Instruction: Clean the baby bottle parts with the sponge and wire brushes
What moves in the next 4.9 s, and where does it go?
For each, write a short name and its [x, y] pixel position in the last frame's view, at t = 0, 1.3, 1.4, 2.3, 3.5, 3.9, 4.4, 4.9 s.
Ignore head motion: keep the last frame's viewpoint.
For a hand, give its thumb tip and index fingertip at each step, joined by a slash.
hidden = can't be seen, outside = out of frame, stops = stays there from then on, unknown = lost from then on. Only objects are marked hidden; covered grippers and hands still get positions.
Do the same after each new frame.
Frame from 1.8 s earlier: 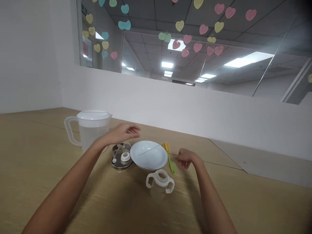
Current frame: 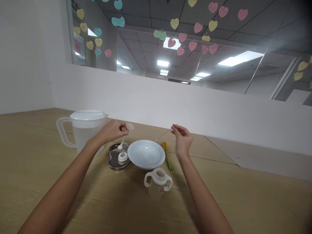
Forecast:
thin wire brush: [165, 133] [160, 135] [160, 135] [162, 136] [162, 137] [158, 139] [161, 137] [163, 138]
clear weighted straw with round disc: [124, 135] [144, 140] [144, 140] [145, 140] [149, 143] [150, 143] [152, 141] [155, 143]
left hand: [125, 132]/[123, 135] [143, 140]/[142, 141] [143, 140]/[142, 141] [143, 140]/[144, 141] [146, 144]/[142, 147] [147, 143]/[144, 147] [154, 140]/[154, 140] [156, 140]/[156, 141]
right hand: [174, 127]/[176, 127] [176, 130]/[181, 122] [176, 130]/[181, 121] [173, 132]/[178, 123] [161, 133]/[163, 125] [155, 135]/[156, 129] [159, 133]/[156, 130] [160, 132]/[158, 129]

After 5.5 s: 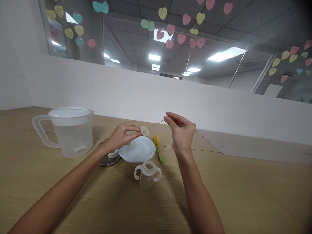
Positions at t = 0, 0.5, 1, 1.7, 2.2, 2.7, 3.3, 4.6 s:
thin wire brush: [156, 124] [159, 123] [161, 122] [194, 116] [160, 119] [153, 121] [147, 125] [221, 115]
clear weighted straw with round disc: [139, 135] [138, 134] [138, 134] [130, 129] [133, 131] [134, 133] [136, 133] [132, 134]
left hand: [142, 135]/[144, 134] [142, 134]/[143, 134] [141, 134]/[142, 133] [134, 128]/[135, 127] [135, 128]/[136, 128] [137, 130]/[139, 129] [140, 133]/[142, 131] [136, 130]/[135, 130]
right hand: [166, 118]/[167, 114] [172, 116]/[174, 112] [178, 114]/[180, 111] [223, 110]/[231, 109] [184, 111]/[185, 108] [169, 116]/[170, 112] [155, 120]/[155, 118] [247, 124]/[258, 122]

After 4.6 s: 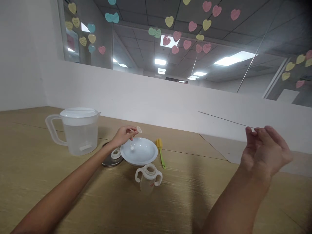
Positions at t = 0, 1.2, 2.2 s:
thin wire brush: [227, 120] [212, 120] [204, 122]
clear weighted straw with round disc: [135, 136] [140, 145] [140, 147]
left hand: [140, 132]/[139, 132] [145, 145]/[143, 146] [141, 149]/[141, 150]
right hand: [255, 131]/[267, 129] [241, 126]/[249, 122] [232, 123]/[238, 122]

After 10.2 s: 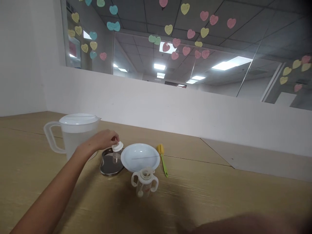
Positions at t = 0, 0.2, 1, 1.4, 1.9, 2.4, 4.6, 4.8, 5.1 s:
white bottle collar with nipple: [117, 146] [132, 144] [137, 147] [137, 145] [139, 145] [147, 139] [151, 169] [150, 170] [148, 170]
left hand: [118, 143]/[119, 144] [132, 140]/[134, 140] [137, 135]/[138, 139] [138, 133]/[139, 136] [141, 133]/[141, 136] [143, 135]/[145, 124] [140, 184]/[148, 168] unknown

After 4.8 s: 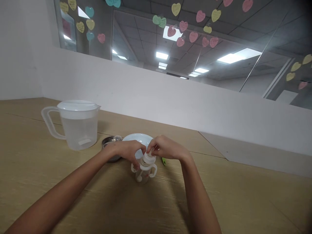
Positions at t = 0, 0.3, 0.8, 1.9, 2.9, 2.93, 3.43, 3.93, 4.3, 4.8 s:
right hand: [156, 153]/[147, 157] [152, 153]/[146, 157] [149, 155]/[147, 155] [145, 153]/[151, 154] [152, 148]/[149, 150] [151, 149]/[148, 151] [153, 155]/[146, 156] [151, 156]/[147, 155] [153, 156]/[146, 155] [144, 151]/[148, 153]

